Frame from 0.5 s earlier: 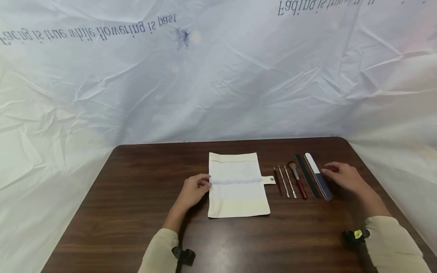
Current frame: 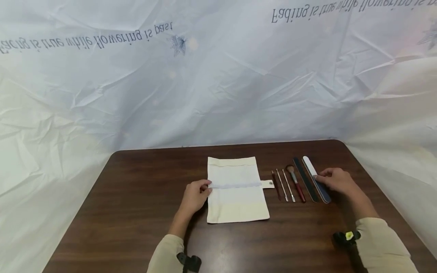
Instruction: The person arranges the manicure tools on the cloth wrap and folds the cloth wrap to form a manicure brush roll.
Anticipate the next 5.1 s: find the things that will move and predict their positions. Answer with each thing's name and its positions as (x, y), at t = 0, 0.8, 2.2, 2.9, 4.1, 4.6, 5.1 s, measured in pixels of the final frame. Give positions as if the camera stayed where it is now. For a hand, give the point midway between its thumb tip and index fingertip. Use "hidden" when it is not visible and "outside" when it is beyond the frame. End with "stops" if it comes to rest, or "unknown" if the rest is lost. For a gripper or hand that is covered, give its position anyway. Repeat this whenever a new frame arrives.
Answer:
white and blue nail buffer: (316, 179) (317, 178) (278, 159) (244, 164) (224, 165) (223, 168) (220, 172)
right hand: (324, 178) (322, 179) (278, 156) (246, 161) (226, 164) (224, 166) (222, 172)

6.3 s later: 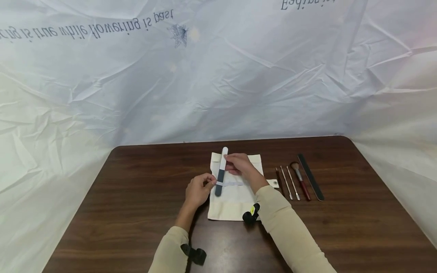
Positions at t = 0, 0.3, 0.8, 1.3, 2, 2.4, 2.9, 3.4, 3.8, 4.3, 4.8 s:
white and blue nail buffer: (221, 171) (220, 177) (219, 185) (218, 185) stops
black nail file: (311, 177) (311, 177) (311, 177) (311, 177) (311, 177) (311, 177) (312, 177) (311, 177) (312, 177) (313, 178) (305, 163)
left hand: (217, 182) (216, 182) (216, 182) (215, 183) (227, 185) stops
right hand: (225, 157) (222, 165) (222, 176) (223, 172) (292, 151) (315, 158) (314, 175) (315, 178) (315, 178) (315, 175) (306, 158)

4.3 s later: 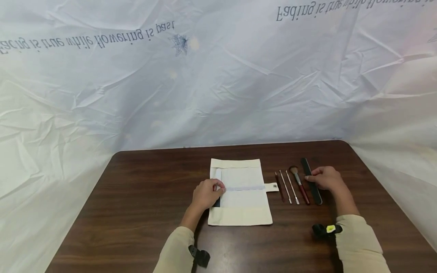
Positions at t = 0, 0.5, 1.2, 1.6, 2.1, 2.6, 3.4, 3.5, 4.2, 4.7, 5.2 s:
black nail file: (311, 181) (303, 167) (256, 164) (238, 162) (235, 166) (230, 177) (231, 179) (231, 179) (230, 189) stops
right hand: (314, 178) (304, 162) (258, 160) (242, 160) (237, 165) (233, 174) (235, 162) (234, 163) (234, 177) (235, 175) (269, 161)

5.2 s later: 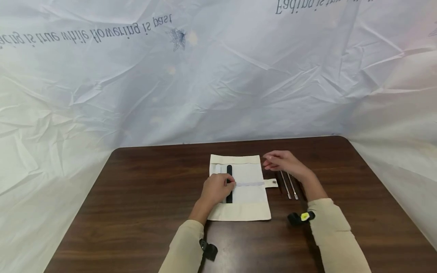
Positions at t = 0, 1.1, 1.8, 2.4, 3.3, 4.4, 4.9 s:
red-handled dusting brush: hidden (300, 180) (289, 157) (244, 162) (239, 174) (239, 185) (239, 185)
left hand: (236, 184) (237, 186) (237, 187) (237, 186) (236, 185) (237, 185) (248, 187)
right hand: (268, 157) (300, 175) (289, 149) (248, 153) (240, 166) (247, 173) (285, 158)

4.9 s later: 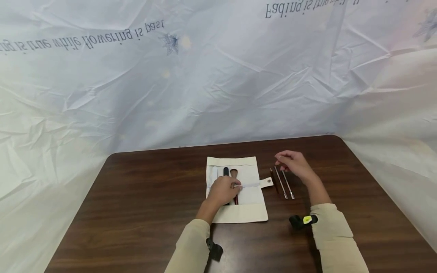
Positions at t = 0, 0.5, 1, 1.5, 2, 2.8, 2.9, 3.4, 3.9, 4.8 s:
silver cuticle tool: (287, 183) (287, 183) (292, 183) (290, 174) (267, 157) (242, 176) (242, 181) (244, 188) stops
right hand: (279, 158) (287, 172) (289, 173) (287, 161) (268, 144) (242, 164) (241, 169) (244, 179) (271, 159) (283, 174)

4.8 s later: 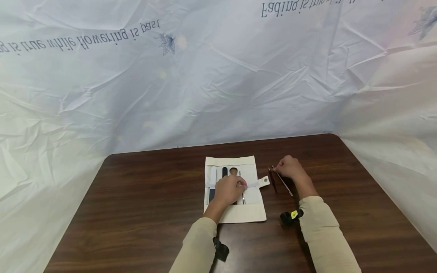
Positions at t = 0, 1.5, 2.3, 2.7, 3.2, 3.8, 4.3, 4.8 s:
silver cuticle tool: (283, 181) (245, 168) (248, 183) (249, 187) stops
slim brown manicure tool: (273, 181) (273, 181) (273, 181) (273, 181) (273, 181) (273, 181) (272, 175) (255, 163)
right hand: (281, 173) (245, 156) (247, 172) (248, 176) (262, 162) (273, 174) (269, 164) (255, 150)

